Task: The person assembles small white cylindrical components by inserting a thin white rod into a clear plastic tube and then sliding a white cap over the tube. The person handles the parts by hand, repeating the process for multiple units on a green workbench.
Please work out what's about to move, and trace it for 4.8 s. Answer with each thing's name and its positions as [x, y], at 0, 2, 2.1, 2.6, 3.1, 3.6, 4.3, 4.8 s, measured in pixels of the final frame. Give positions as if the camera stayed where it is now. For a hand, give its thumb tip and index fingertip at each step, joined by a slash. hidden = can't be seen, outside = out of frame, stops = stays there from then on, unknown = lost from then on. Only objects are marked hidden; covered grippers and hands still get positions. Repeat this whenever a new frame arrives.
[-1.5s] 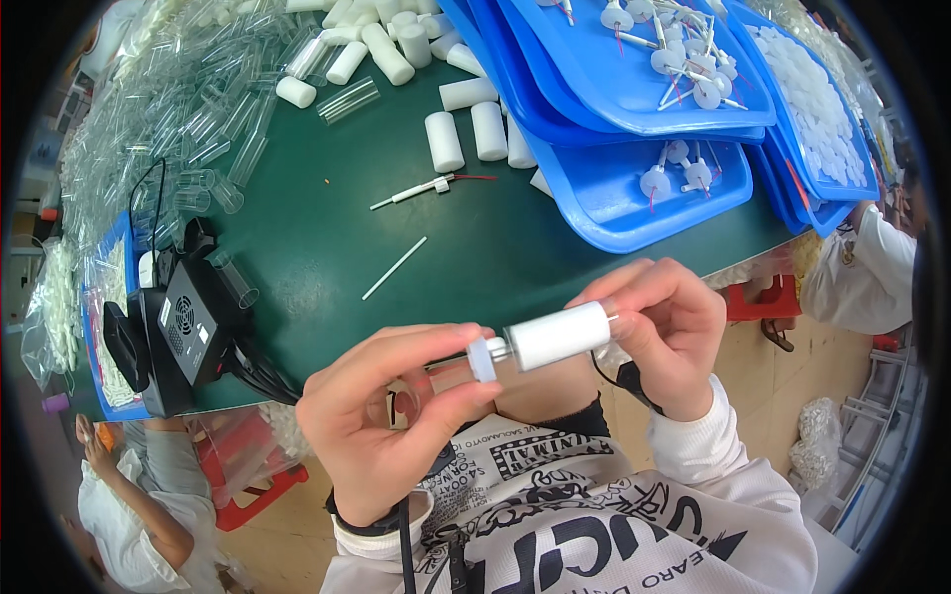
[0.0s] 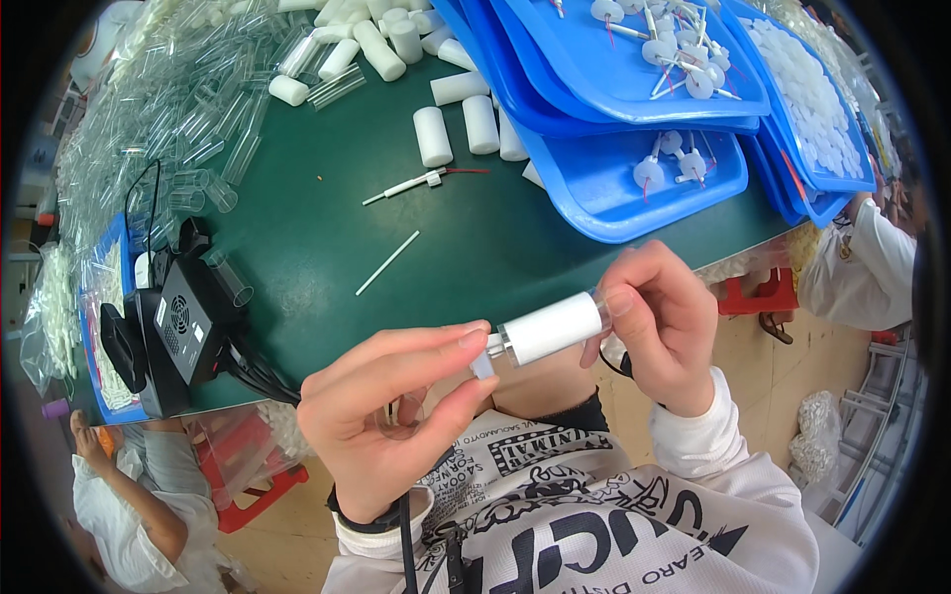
clear tube with white foam core: [551, 328] [542, 329] [536, 324] [537, 325] [544, 349] [546, 421] [503, 387] [512, 385]
translucent cap with stem and red wire: [483, 356] [474, 346] [468, 341] [478, 338] [485, 359] [518, 407] [483, 358] [496, 356]
thin white rod: [605, 303] [599, 313] [592, 307] [599, 308] [608, 336] [568, 387] [530, 428] [548, 435]
empty clear tube: [398, 413] [397, 413] [392, 409] [398, 387] [408, 406] [450, 439] hidden hidden
left hand: [480, 378]/[470, 335] [468, 377]/[463, 332] [468, 375]/[459, 327] [461, 361]/[443, 320] [471, 369]/[463, 341] [512, 429]/[493, 373] [479, 377]/[481, 349] [508, 390]/[490, 344]
right hand: [605, 296]/[602, 300] [597, 316]/[592, 302] [593, 313]/[586, 297] [564, 351]/[552, 284] [563, 367]/[556, 317] [541, 446]/[525, 412] [540, 400]/[509, 418] [529, 414]/[513, 436]

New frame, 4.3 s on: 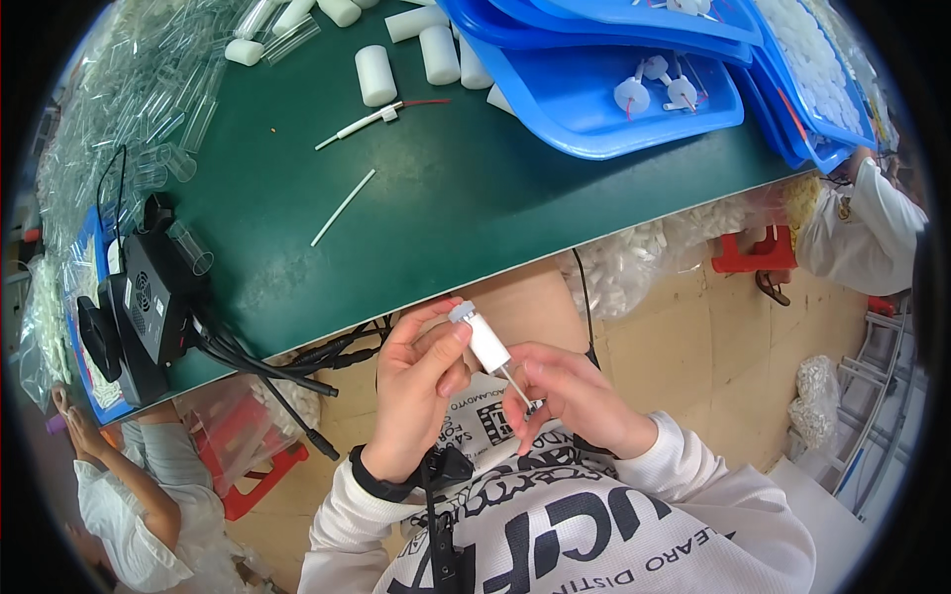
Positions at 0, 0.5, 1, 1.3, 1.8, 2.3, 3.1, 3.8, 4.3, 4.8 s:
clear tube with white foam core: [486, 343] [495, 340] [515, 366] [505, 374] [529, 367] [641, 302] [644, 30] [298, 231] [273, 340] [312, 483]
translucent cap with stem and red wire: [462, 312] [476, 309] [486, 342] [485, 348] [470, 354] [336, 306] [364, 228] [327, 181] [302, 270] [282, 381]
thin white rod: [517, 388] [537, 394] [560, 401] [559, 419] [574, 326] [704, 204] outside [800, 37] hidden hidden
left hand: [457, 332]/[459, 303] [490, 345]/[469, 296] [481, 351]/[495, 339] [455, 349]/[491, 364] [482, 377]/[458, 357] [298, 312]/[328, 267] [324, 211]/[359, 164] [217, 254]/[285, 168] [216, 335]/[255, 254] [210, 488]/[250, 370]
right hand: [526, 356]/[494, 377] [515, 372]/[500, 397] [564, 405]/[570, 401] [580, 431]/[582, 417] [546, 402]/[563, 343] [657, 336]/[689, 241] [732, 99]/outside [811, 268]/[788, 42] unknown

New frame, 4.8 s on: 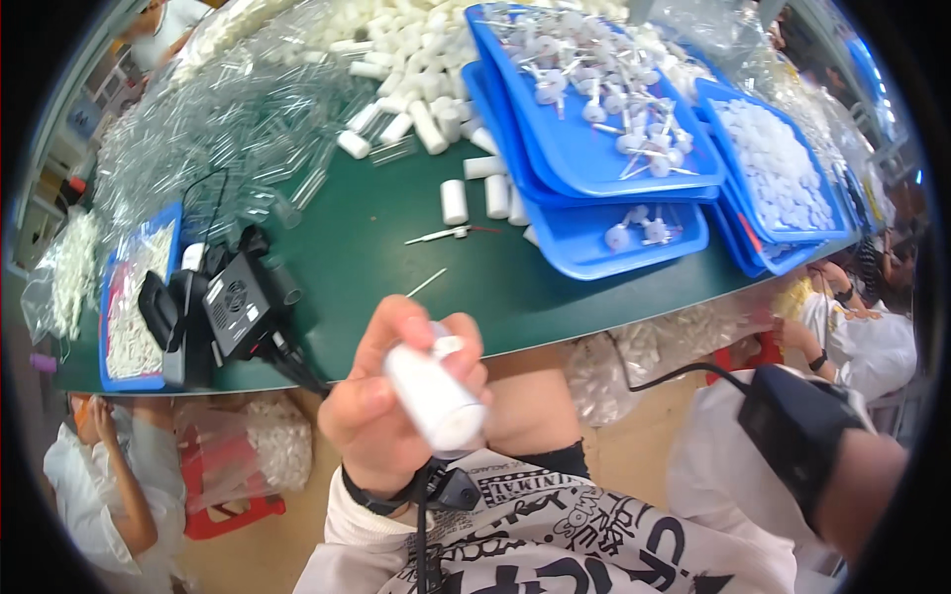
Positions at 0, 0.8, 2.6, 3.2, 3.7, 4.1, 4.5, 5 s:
clear tube with white foam core: [432, 398] [449, 453] [490, 476] [553, 417] [541, 392] [443, 407] [454, 410] [468, 415]
translucent cap with stem and red wire: [441, 339] [468, 382] [474, 400] [488, 382] [485, 342] [505, 352] [482, 382] [502, 410]
thin white rod: hidden [537, 529] [598, 436] [590, 379] [586, 334] [619, 345] [575, 386] [605, 404]
empty clear tube: hidden hidden hidden hidden hidden hidden [407, 413] [425, 434]
left hand: [360, 394]/[415, 335] [378, 433]/[439, 376] [431, 487]/[464, 413] [527, 438]/[533, 396] [514, 416]/[508, 361] [441, 390]/[446, 342] [472, 413]/[469, 354] [500, 430]/[495, 366]

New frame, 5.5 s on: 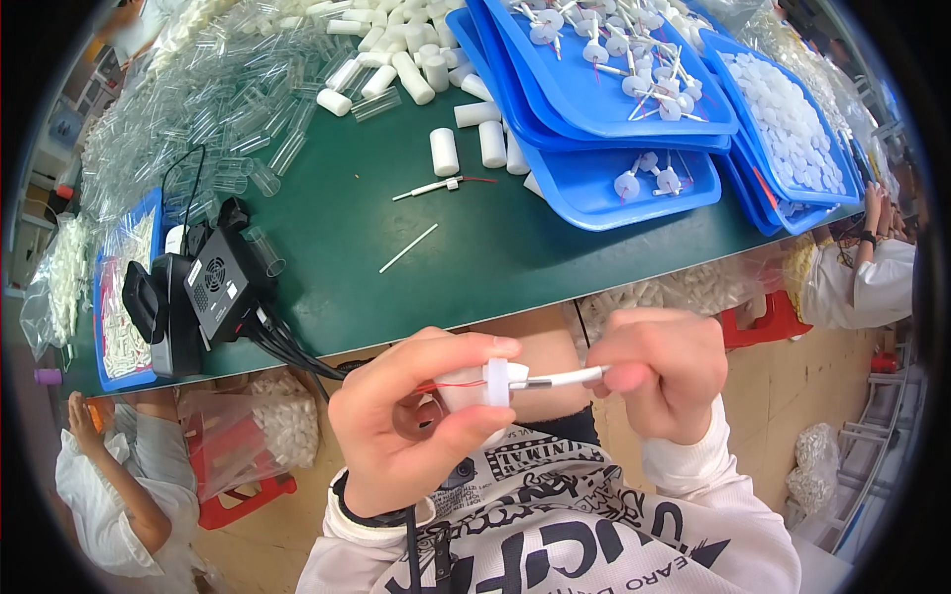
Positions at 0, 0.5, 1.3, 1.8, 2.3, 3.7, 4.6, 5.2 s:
clear tube with white foam core: [464, 391] [465, 405] [467, 401] [471, 395] [451, 412] [471, 400] [415, 323] [550, 329]
translucent cap with stem and red wire: [501, 382] [479, 348] [480, 342] [443, 316] [448, 328] [461, 332] [360, 299] [470, 335]
thin white rod: [603, 370] [596, 345] [583, 333] [550, 315] [560, 333] [551, 350] [295, 232] [295, 232]
empty clear tube: [418, 417] [407, 390] [411, 377] hidden hidden hidden hidden hidden
left hand: [507, 405]/[499, 340] [477, 365]/[476, 323] [480, 360]/[483, 341] [479, 334]/[488, 310] [455, 344]/[471, 296] [477, 341]/[476, 306] [351, 301]/[368, 279] [465, 345]/[485, 295]
right hand: [578, 378]/[590, 369] [597, 336]/[595, 377] [593, 330]/[592, 373] [563, 326]/[555, 314] [568, 341]/[561, 329] [543, 366]/[516, 366] [433, 350]/[422, 286] [571, 347]/[559, 307]

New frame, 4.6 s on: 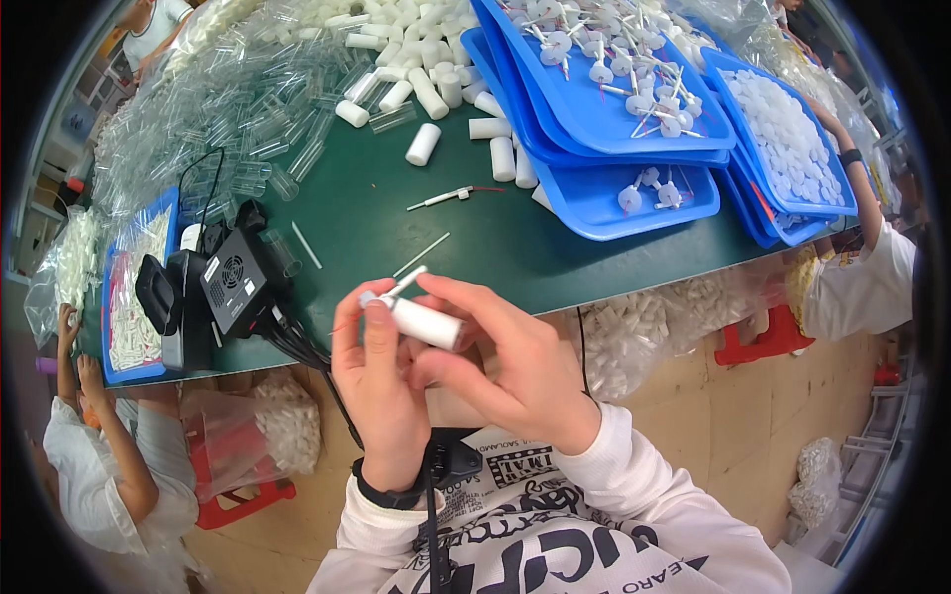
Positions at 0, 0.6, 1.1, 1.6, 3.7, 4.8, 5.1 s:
clear tube with white foam core: [425, 324] [553, 332] [580, 356] [569, 364] [565, 379] [570, 384] [567, 389]
translucent cap with stem and red wire: [373, 300] [477, 337] [507, 352] [523, 368] [523, 376] [535, 389] [543, 392]
empty clear tube: hidden hidden [451, 372] [459, 389] [443, 397] [450, 395] [464, 397]
left hand: [365, 301]/[381, 282] [472, 346]/[491, 300] [515, 379]/[517, 328] [526, 390]/[526, 338] [512, 388]/[513, 361] [513, 397]/[519, 376] [526, 399]/[531, 384]
right hand: [442, 350]/[433, 289] [573, 351]/[561, 311] [577, 372]/[579, 343] [571, 381]/[567, 351] [558, 396]/[564, 375] [553, 405]/[556, 356] [552, 402]/[552, 363]

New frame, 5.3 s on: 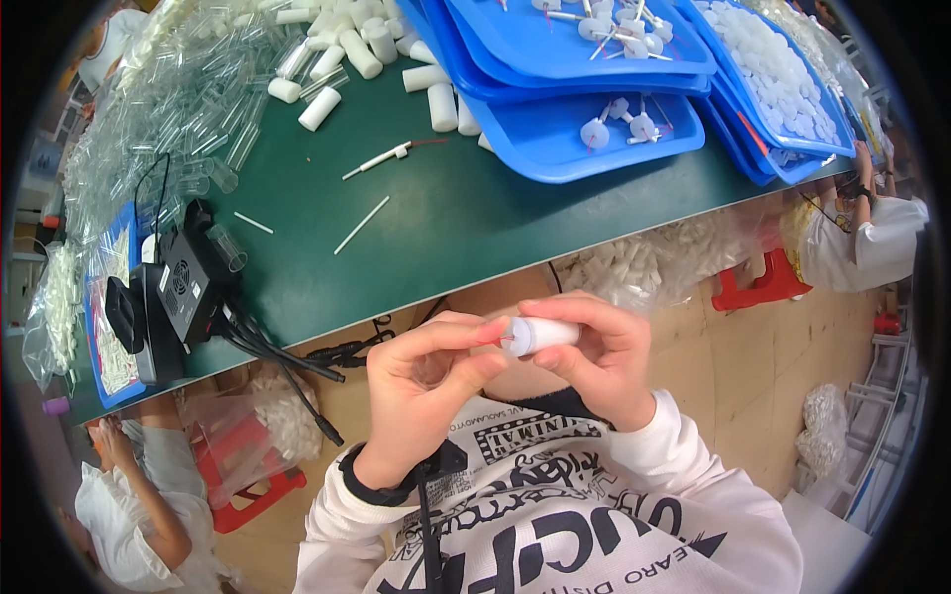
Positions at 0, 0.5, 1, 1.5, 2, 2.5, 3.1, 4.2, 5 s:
clear tube with white foam core: [550, 334] [604, 301] hidden hidden hidden hidden hidden hidden hidden
translucent cap with stem and red wire: [517, 336] [582, 293] hidden hidden hidden hidden hidden hidden hidden
white foam cylinder: [319, 108] [319, 108] [319, 108] [319, 108] [306, 99] [320, 179] [396, 288] [409, 252] [421, 351]
empty clear tube: [436, 377] [461, 376] hidden hidden hidden hidden hidden hidden hidden
left hand: [502, 363]/[500, 335] [510, 381]/[489, 297] [324, 524]/[328, 476] [220, 499]/[229, 455] [181, 499]/[202, 476] [280, 220]/[295, 210] [381, 278]/[347, 257] [404, 279]/[346, 265] [404, 366]/[330, 361]
right hand: [531, 354]/[526, 306] [592, 311]/[594, 285] [614, 282]/[629, 281] [283, 222]/[291, 191] [304, 159]/[288, 152] [363, 279]/[283, 234] unknown

